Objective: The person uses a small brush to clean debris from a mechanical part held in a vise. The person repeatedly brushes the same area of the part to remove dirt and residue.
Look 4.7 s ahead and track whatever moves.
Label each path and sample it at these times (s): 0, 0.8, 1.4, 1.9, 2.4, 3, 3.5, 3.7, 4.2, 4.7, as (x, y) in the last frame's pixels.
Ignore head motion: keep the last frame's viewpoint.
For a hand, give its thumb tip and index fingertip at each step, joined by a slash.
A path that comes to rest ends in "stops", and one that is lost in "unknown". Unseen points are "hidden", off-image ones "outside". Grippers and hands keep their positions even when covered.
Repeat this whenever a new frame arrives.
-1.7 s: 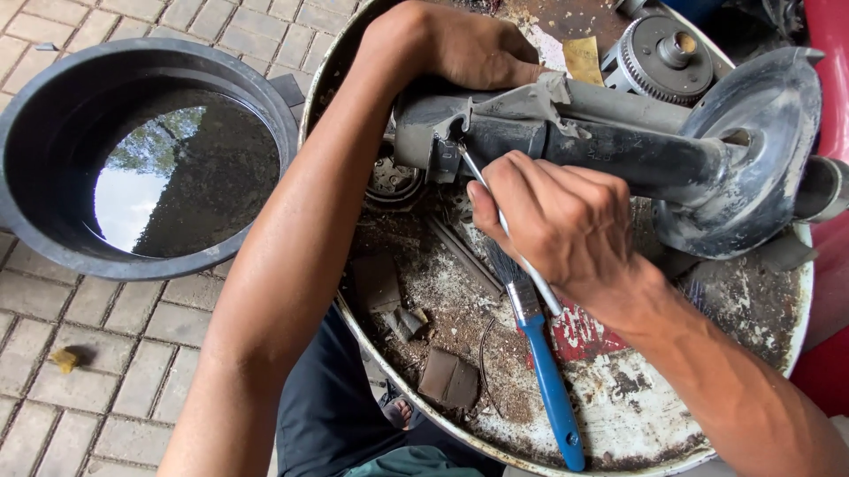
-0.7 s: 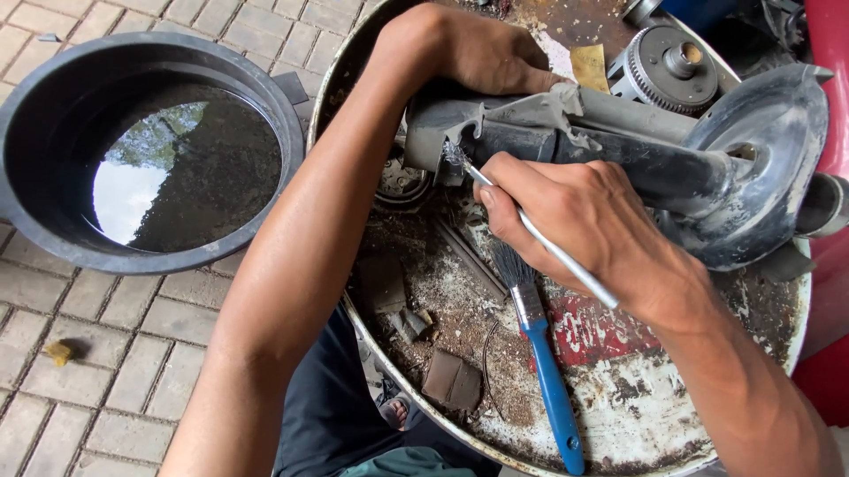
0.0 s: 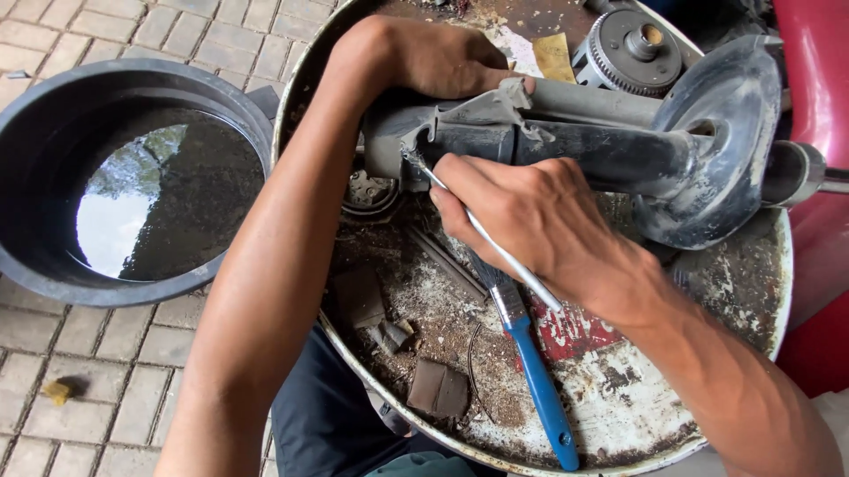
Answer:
small silver-handled brush: (483, 232) (486, 226) (499, 218) (506, 215) (503, 213) (516, 246) (530, 278) (505, 257) (541, 291) (566, 252)
left hand: (531, 82)/(503, 94) (521, 84)/(503, 94) (522, 82)/(503, 84) (523, 79)/(499, 85) (518, 81)/(507, 89) (515, 80)/(504, 79) (518, 82)/(507, 81) (526, 80)/(503, 76) (540, 90)/(508, 80) (534, 84)/(512, 64)
right hand: (443, 188)/(449, 194) (443, 194)/(451, 201) (453, 191)/(455, 190) (456, 184)/(459, 191) (449, 185)/(461, 197) (459, 233)/(492, 257) (485, 232)/(482, 244) (457, 236)/(453, 234) (487, 276)/(457, 246) (582, 284)/(520, 246)

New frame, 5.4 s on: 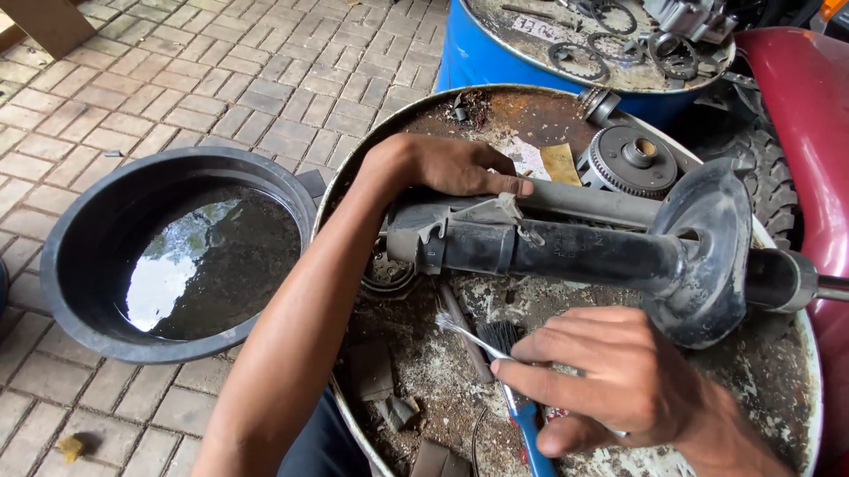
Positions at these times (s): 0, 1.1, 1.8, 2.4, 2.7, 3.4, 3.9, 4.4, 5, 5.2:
small silver-handled brush: (511, 363) (500, 292) (530, 330) (507, 309) (511, 309) (513, 313) (538, 307) (514, 316) (530, 308) (524, 312)
right hand: (543, 448)/(504, 371) (519, 311)/(502, 288) (520, 320)/(500, 309) (481, 296)/(485, 301) (488, 292)/(494, 299) (490, 306)/(495, 304) (522, 304)/(512, 302) (490, 289)/(507, 313) (512, 288)/(507, 307) (507, 292)/(509, 311)

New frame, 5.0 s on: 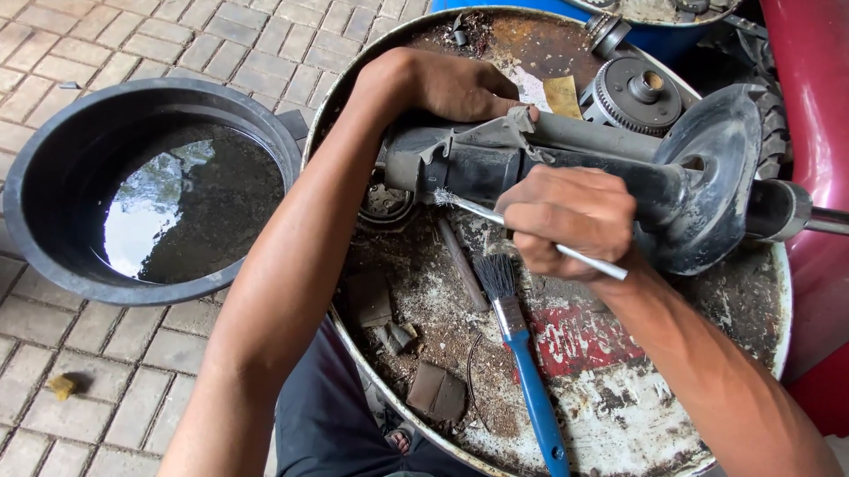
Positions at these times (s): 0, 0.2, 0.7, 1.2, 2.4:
small silver-handled brush: (531, 235) (524, 240) (516, 241) (501, 244) (498, 247)
right hand: (515, 213)/(506, 235) (509, 218)/(508, 240) (496, 228)/(496, 236) (478, 248)/(482, 234) (475, 244)/(481, 235)

